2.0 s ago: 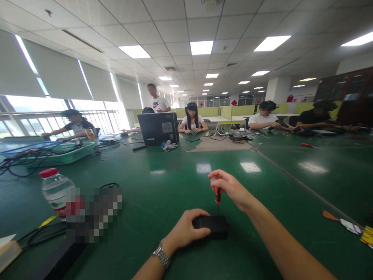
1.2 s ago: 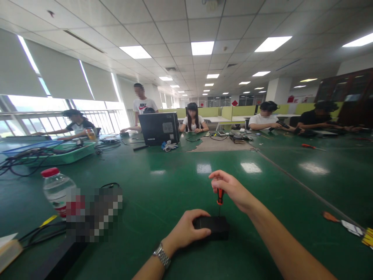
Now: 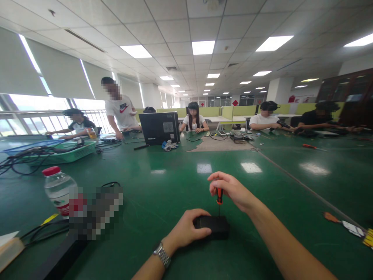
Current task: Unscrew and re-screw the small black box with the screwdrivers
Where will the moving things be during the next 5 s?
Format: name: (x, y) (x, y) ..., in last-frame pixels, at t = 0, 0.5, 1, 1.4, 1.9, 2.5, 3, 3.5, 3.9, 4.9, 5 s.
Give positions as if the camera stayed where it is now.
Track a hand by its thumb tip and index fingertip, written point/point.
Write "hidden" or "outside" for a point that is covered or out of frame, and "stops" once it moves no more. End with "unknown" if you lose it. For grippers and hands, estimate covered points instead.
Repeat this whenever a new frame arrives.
orange and black screwdriver: (220, 198) (220, 198) (219, 197) (220, 198) (219, 197) (223, 196) (216, 206) (213, 207) stops
right hand: (213, 184)/(210, 181) (215, 184)/(210, 180) (214, 184)/(211, 179) (214, 184)/(210, 179) (213, 184)/(210, 180) (218, 180)/(217, 181) (211, 188)/(210, 190) (207, 192)/(205, 190) (204, 192)/(204, 197) (205, 194)/(202, 192) (204, 195)/(202, 191)

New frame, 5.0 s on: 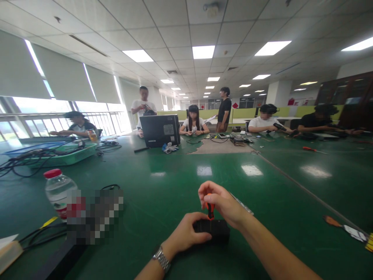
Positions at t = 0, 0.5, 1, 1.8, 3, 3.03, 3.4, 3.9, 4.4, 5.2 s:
right hand: (204, 198)/(202, 194) (204, 198)/(201, 192) (204, 196)/(202, 197) (204, 195)/(202, 191) (204, 195)/(203, 190) (204, 195)/(203, 188) (203, 193)/(203, 188) (204, 193)/(203, 191) (203, 196)/(203, 191) (205, 188)/(204, 198)

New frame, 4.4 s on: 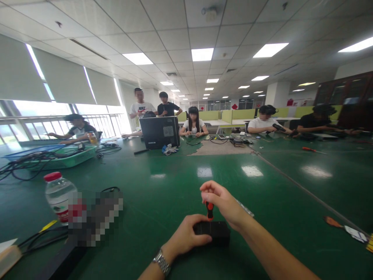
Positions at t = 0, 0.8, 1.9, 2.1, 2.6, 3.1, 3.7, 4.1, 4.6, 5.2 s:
right hand: (203, 197)/(203, 193) (204, 189)/(204, 200) (203, 193)/(203, 193) (203, 193)/(202, 193) (203, 194)/(202, 193) stops

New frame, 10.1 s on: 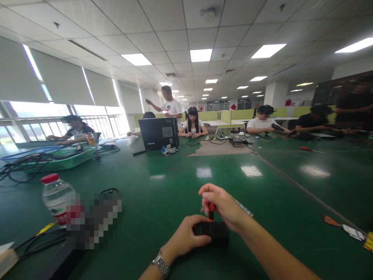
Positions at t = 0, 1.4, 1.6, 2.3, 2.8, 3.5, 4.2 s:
small black box: (211, 234) (211, 233) (211, 233) (203, 218) (200, 217) (198, 214) (197, 213)
orange and black screwdriver: (212, 214) (211, 213) (221, 201) (244, 197) stops
clear tester screwdriver: (242, 207) (242, 207) (242, 207) (242, 207) (233, 207) (223, 219) (225, 224)
left hand: (210, 242)/(211, 224) (210, 241)/(211, 224) (211, 242)/(210, 224) (203, 224)/(201, 212) (201, 218)/(198, 210) (200, 217)/(195, 209) (200, 215)/(195, 208)
right hand: (201, 195)/(201, 194) (202, 194)/(201, 203) (220, 180)/(220, 191) (251, 201)/(251, 199) (240, 208)/(241, 211) (230, 217)/(229, 222) (228, 226)/(226, 224)

